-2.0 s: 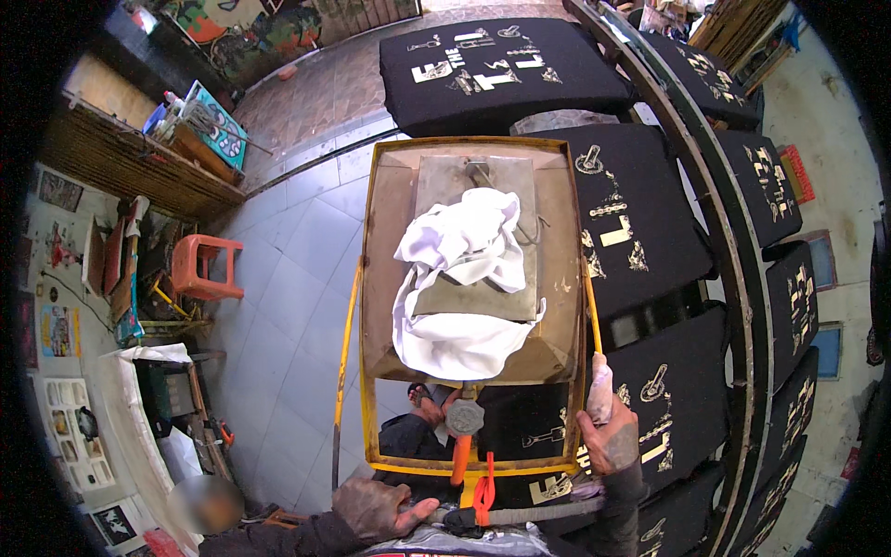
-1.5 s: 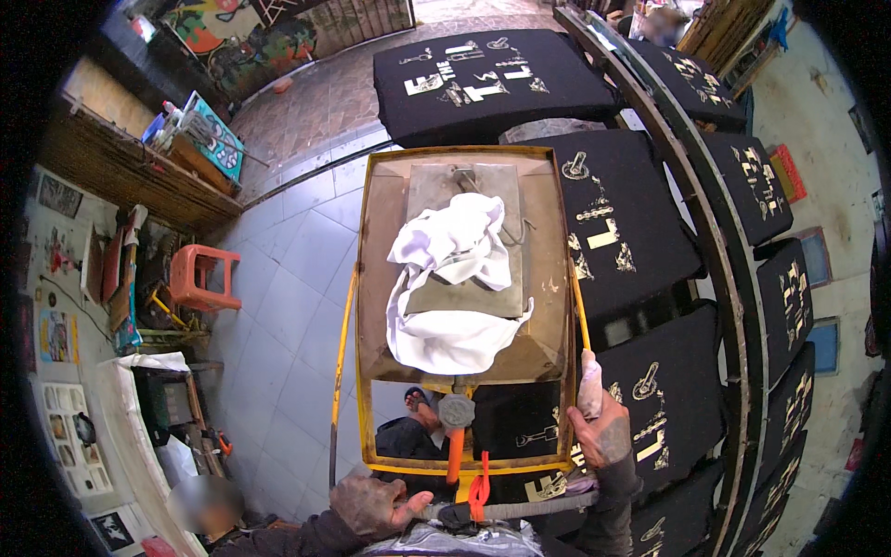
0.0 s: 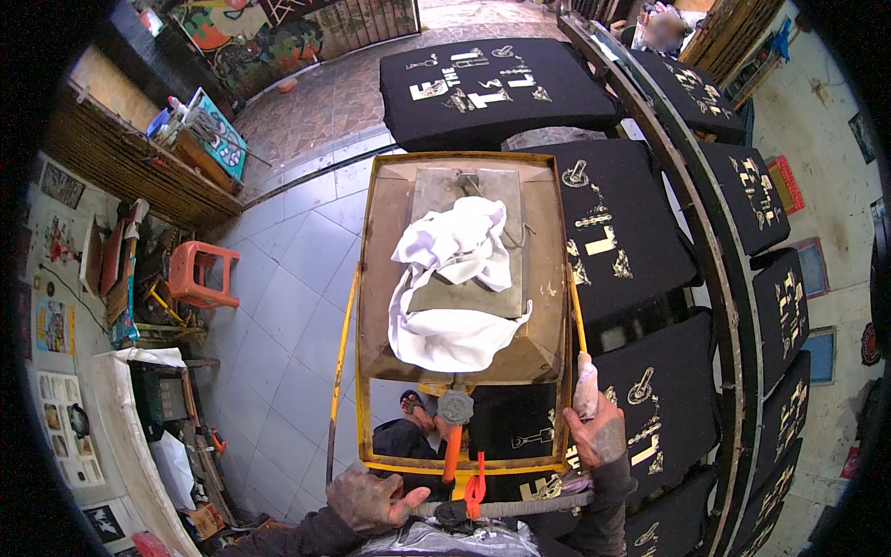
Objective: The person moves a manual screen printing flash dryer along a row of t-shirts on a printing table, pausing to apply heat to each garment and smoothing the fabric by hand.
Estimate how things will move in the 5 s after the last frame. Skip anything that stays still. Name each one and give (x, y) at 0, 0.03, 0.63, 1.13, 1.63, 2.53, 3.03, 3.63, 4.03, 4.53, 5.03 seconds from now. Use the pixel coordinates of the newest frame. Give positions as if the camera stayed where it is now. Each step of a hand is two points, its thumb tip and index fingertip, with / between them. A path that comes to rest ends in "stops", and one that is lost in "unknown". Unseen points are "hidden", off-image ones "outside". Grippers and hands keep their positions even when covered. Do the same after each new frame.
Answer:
yellow-framed metal flash dryer: (464, 298) (464, 298) (466, 297) (461, 291) (460, 300) (454, 298) (453, 295) (465, 264) (465, 231) (440, 207) (409, 166)
left hand: (425, 498)/(394, 498) (425, 498)/(395, 497) (428, 518)/(391, 503) (390, 507)/(373, 491) (387, 507)/(379, 479) (289, 421)/(283, 412) (257, 347)/(256, 342) (268, 272)/(270, 263) (278, 206)/(284, 192) (291, 150)/(286, 138) (262, 142)/(252, 134)
right hand: (570, 412)/(580, 399) (570, 413)/(580, 399) (566, 412)/(579, 402) (556, 414)/(570, 407) (568, 406)/(589, 401) (486, 460)/(501, 464) (436, 460)/(444, 465) (419, 422)/(428, 426) (380, 380)/(386, 388) (332, 326)/(342, 337) (323, 277)/(333, 286)

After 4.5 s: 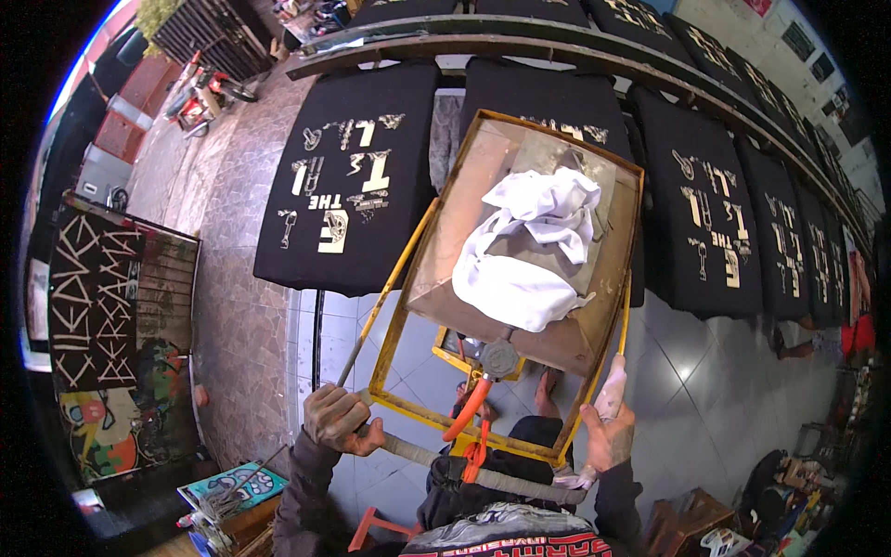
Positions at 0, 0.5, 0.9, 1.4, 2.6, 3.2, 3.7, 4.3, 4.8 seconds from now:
yellow-framed metal flash dryer: (521, 265) (450, 283) (382, 274) (352, 252) (339, 211) (357, 157) (367, 176) (363, 182) (348, 194)
left hand: (376, 419)/(355, 423) (334, 455)/(318, 466) (312, 466)/(305, 478) (309, 440)/(302, 451) (291, 308)/(283, 321) (293, 312)/(287, 319) (277, 324)/(274, 339) (271, 322)/(268, 337) (256, 343)/(252, 346)
right hand: (588, 409)/(595, 402) (542, 409)/(551, 401) (485, 369)/(495, 357) (479, 316)/(493, 306) (478, 199)/(491, 201) (475, 196)/(487, 199) (511, 192)/(520, 172) (491, 225)/(507, 186) (560, 173)/(577, 142)

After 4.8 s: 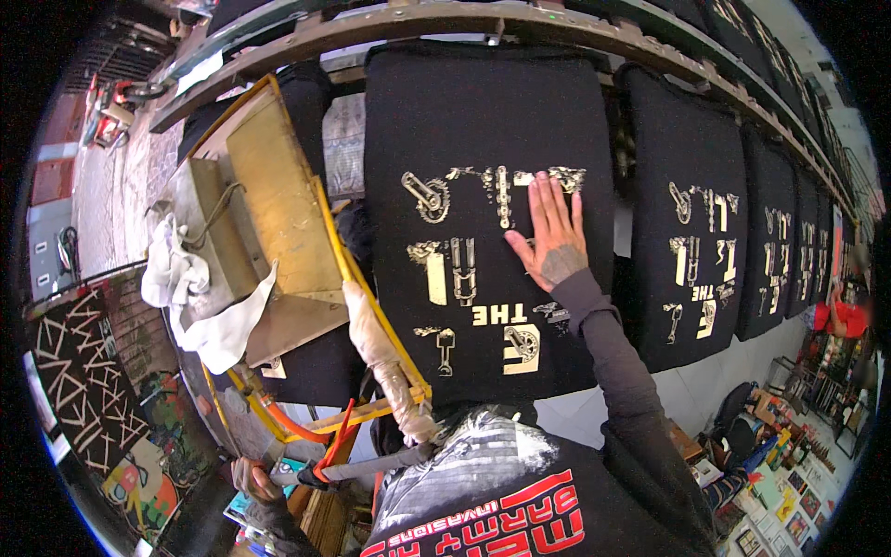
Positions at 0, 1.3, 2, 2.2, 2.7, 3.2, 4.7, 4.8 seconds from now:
right hand: (510, 233)/(536, 182) (539, 335)/(557, 294) (532, 395)/(516, 373) (541, 392)/(533, 371) (530, 359)/(572, 306) (484, 343)/(486, 303) (465, 355)/(453, 326) (468, 357)/(457, 331)

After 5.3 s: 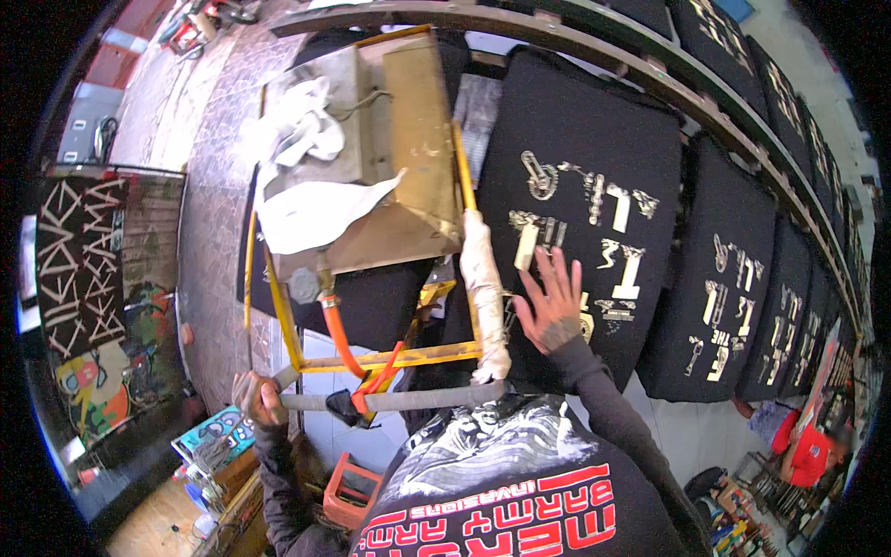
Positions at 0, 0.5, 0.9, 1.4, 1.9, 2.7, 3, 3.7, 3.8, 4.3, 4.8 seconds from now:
yellow-framed metal flash dryer: (359, 195) (335, 201) (342, 196) (350, 185) (354, 183) (350, 184) (345, 189) (308, 238) (303, 236) (310, 207) (305, 188)
left hand: (270, 384)/(270, 388) (301, 388)/(289, 388) (325, 404)/(307, 394) (327, 410)/(310, 396) (325, 413)/(306, 394) (321, 416)/(307, 400) (321, 416)/(304, 407) (330, 447)/(312, 449) (332, 444)/(313, 448) (354, 426)/(333, 436) (367, 400)/(343, 417)
right hand: (520, 298)/(529, 266) (507, 324)/(522, 284) (500, 316)/(517, 288) (508, 324)/(517, 299) (509, 323)/(518, 311) (504, 326)/(512, 312) (501, 333)/(510, 310) (460, 338)/(463, 318) (456, 328)/(461, 307) (472, 264)/(477, 251) (494, 220)/(490, 207)

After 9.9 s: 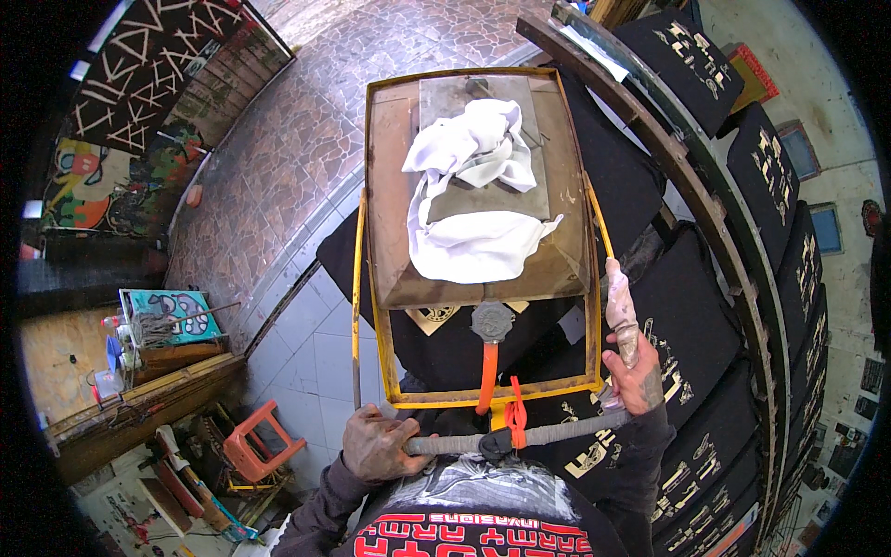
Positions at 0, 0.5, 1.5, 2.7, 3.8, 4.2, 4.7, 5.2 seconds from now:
yellow-framed metal flash dryer: (476, 213) (475, 213) (472, 259) (441, 337) (436, 335) (446, 337) stops
left hand: (432, 453)/(406, 443) (435, 447)/(406, 443) (432, 418)/(404, 407) (439, 510)/(428, 497) (425, 509)/(410, 511) (445, 509)/(427, 517) (452, 508)/(434, 515) (452, 505)/(432, 509)
right hand: (608, 356)/(612, 342) (607, 357)/(611, 342) (606, 310)/(609, 314) (589, 403)/(594, 395) (566, 423)/(576, 406) (584, 415)/(592, 398) stops

